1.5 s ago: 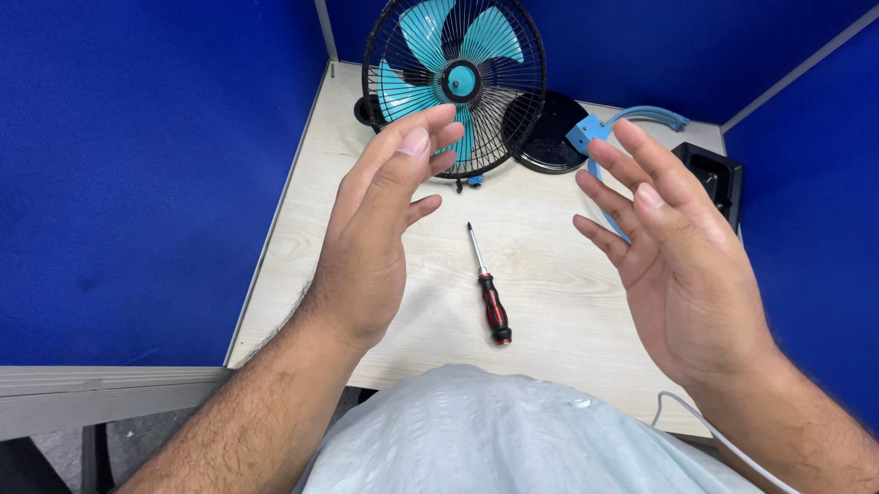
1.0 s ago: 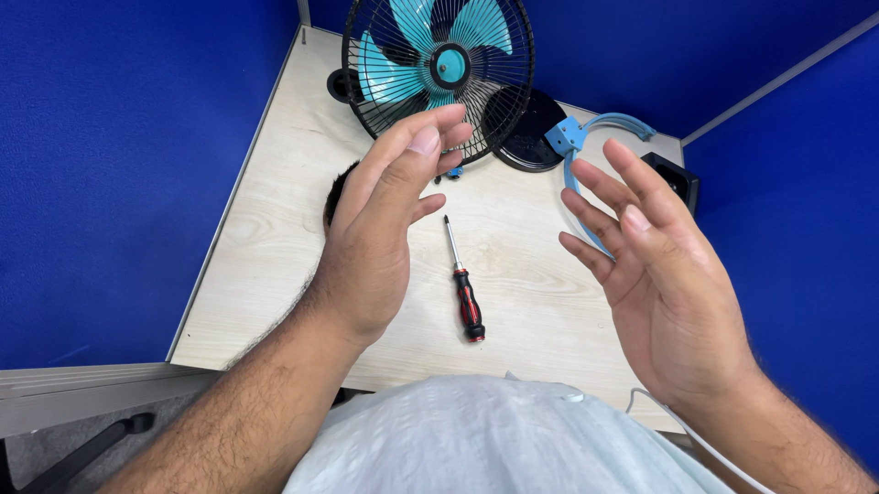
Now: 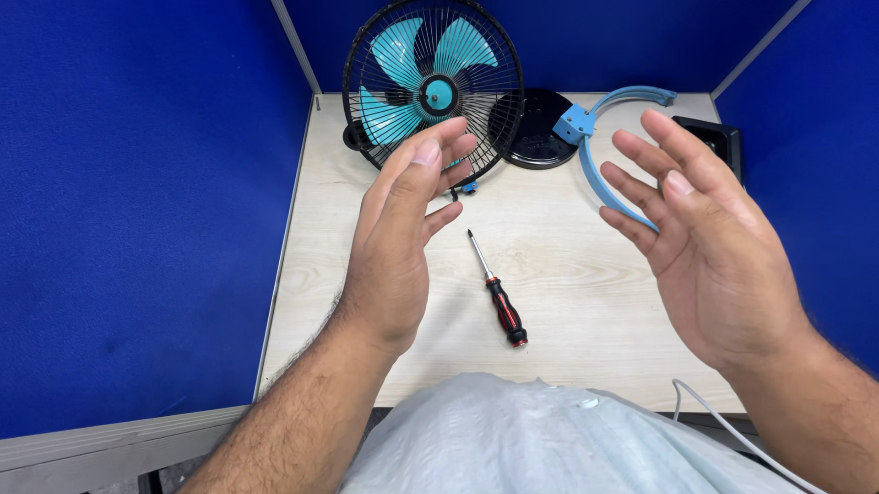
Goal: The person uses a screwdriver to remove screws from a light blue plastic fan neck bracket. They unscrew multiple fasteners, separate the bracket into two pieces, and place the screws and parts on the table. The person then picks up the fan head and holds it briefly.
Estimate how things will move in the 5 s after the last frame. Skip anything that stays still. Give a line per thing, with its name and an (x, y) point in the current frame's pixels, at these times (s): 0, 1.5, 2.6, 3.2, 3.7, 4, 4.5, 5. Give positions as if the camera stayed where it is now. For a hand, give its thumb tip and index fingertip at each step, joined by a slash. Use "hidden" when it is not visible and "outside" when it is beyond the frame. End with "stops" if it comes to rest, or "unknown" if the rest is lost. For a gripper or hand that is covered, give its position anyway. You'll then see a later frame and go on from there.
red and black handled screwdriver: (496, 288) (494, 292) (559, 234) (548, 237) (578, 217) (603, 209) (611, 205) (622, 229)
light blue curved fan neck bracket: (575, 126) (575, 126) (575, 126) (575, 126) (575, 126) (575, 126) (570, 127) (552, 156)
left hand: (423, 150)/(461, 122) (487, 271)/(478, 271) (517, 213)/(541, 205) (505, 226)/(526, 213) (471, 237)/(495, 227) (456, 248)/(479, 239) (430, 253)/(449, 249) (421, 249)/(441, 242)
right hand: (674, 181)/(647, 120) (497, 311)/(511, 281) (571, 251)/(550, 225) (559, 251)/(534, 229) (554, 225)/(555, 217) (597, 222)/(607, 192) (613, 221)/(618, 222) (623, 242)/(630, 238)

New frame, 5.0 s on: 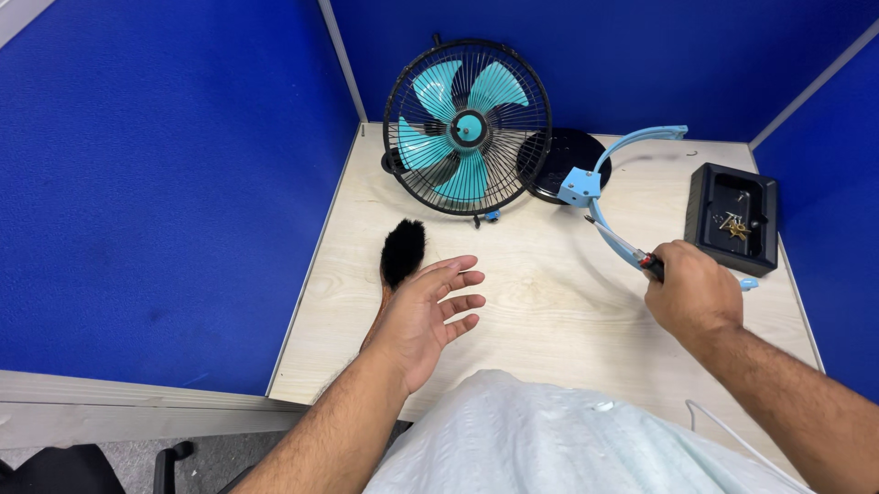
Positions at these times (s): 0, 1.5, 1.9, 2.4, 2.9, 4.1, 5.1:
red and black handled screwdriver: (651, 263) (695, 317) (693, 307) (658, 305) (614, 274) (528, 234) (510, 244)
light blue curved fan neck bracket: (582, 188) (550, 240) (553, 221) (520, 265) (505, 262) (497, 258) (490, 268)
left hand: (456, 265)/(474, 262) (497, 315)/(484, 256) (479, 265)/(469, 255) (455, 311)/(449, 315) (448, 330)/(437, 304) (508, 272)/(485, 253) (501, 283)/(491, 251)
right hand: (652, 276)/(659, 273) (652, 343)/(662, 341) (659, 314)/(654, 318) (629, 313)/(627, 321) (607, 297)/(608, 278) (542, 236)/(542, 225) (517, 238)/(521, 232)

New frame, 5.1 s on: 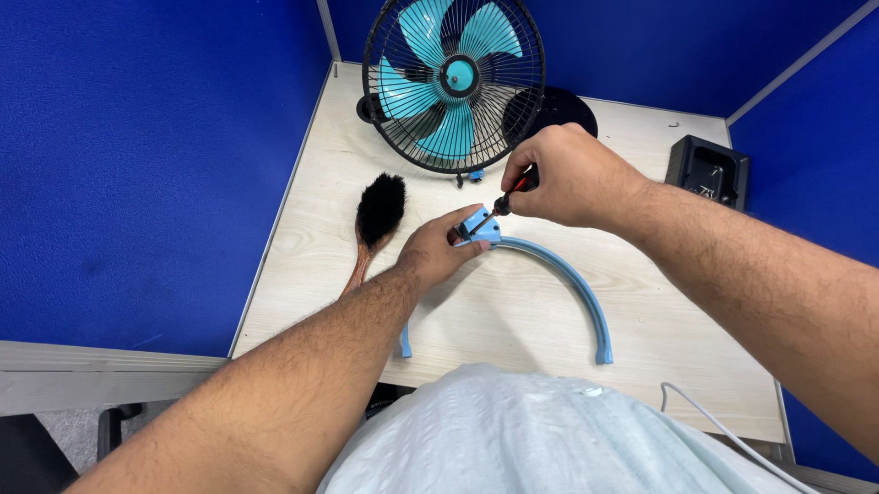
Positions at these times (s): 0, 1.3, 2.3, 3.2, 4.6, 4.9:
right hand: (513, 199)/(516, 192) (500, 191)/(517, 187) (487, 175)/(538, 192) (490, 203)/(506, 178) (516, 165)/(537, 166) (498, 198)/(508, 183)

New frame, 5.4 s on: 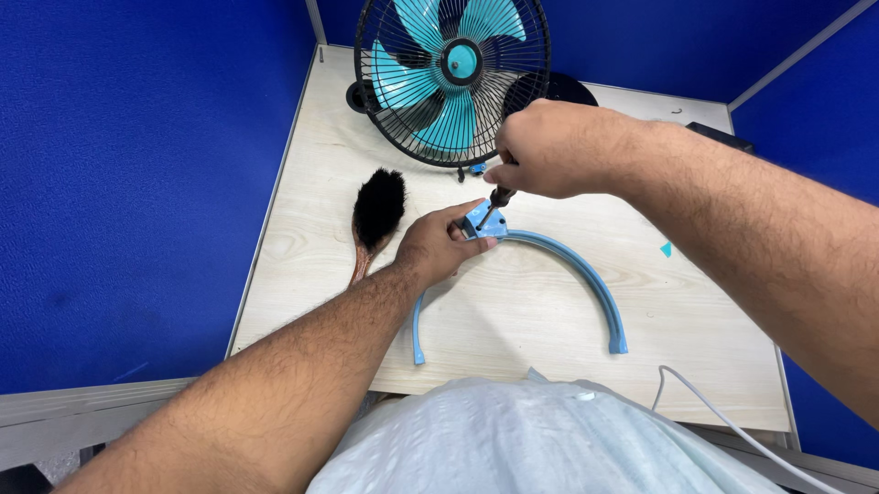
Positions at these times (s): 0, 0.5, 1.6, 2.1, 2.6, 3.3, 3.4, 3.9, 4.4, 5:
right hand: (498, 182)/(533, 176) (492, 187)/(495, 139) (512, 201)/(497, 176) (506, 193)/(508, 171) (500, 180)/(520, 170) (506, 182)/(523, 169) (498, 185)/(508, 169) (499, 186)/(512, 171) (507, 172)/(535, 164) (517, 161)/(552, 178)

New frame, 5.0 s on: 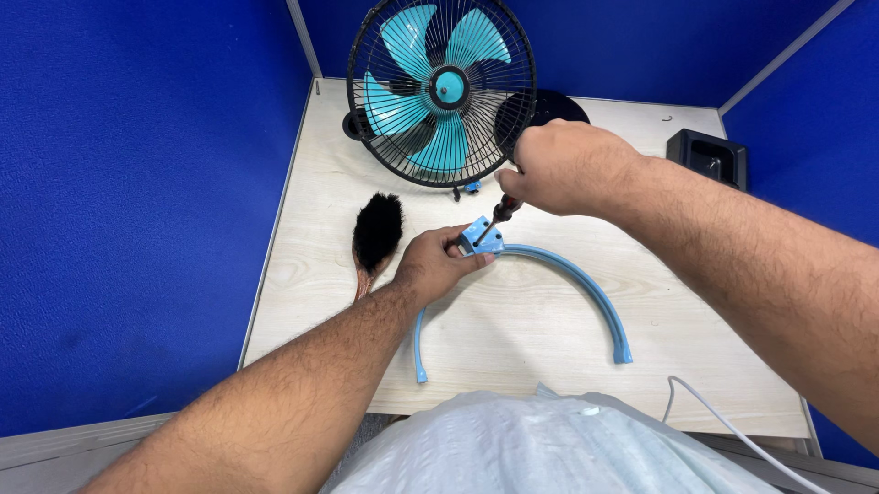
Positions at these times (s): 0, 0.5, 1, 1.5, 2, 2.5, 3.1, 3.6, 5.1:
right hand: (511, 182)/(546, 195) (513, 203)/(506, 182) (508, 194)/(522, 187) (505, 188)/(525, 168) (495, 210)/(497, 167) (486, 217)/(488, 201) (507, 196)/(515, 179) (499, 196)/(512, 183) (502, 210)/(503, 193)

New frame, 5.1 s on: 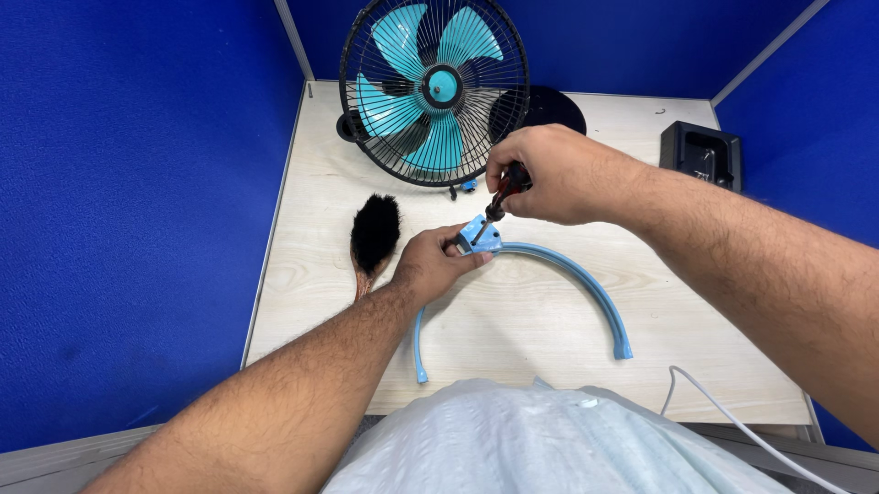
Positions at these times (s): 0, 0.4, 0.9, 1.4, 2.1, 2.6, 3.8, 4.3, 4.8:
left hand: (490, 262)/(475, 231) (491, 262)/(476, 231) (489, 263)/(472, 234) (490, 263)/(475, 235) (490, 262)/(474, 234) (465, 228)/(463, 258) (457, 225)/(457, 255) stops
right hand: (499, 207)/(499, 189) (505, 194)/(527, 180) (506, 191)/(548, 191) (478, 203)/(494, 164) (507, 181)/(542, 172) (520, 188)/(528, 174) (508, 184)/(528, 180) (509, 182)/(539, 178) (504, 184)/(525, 175)

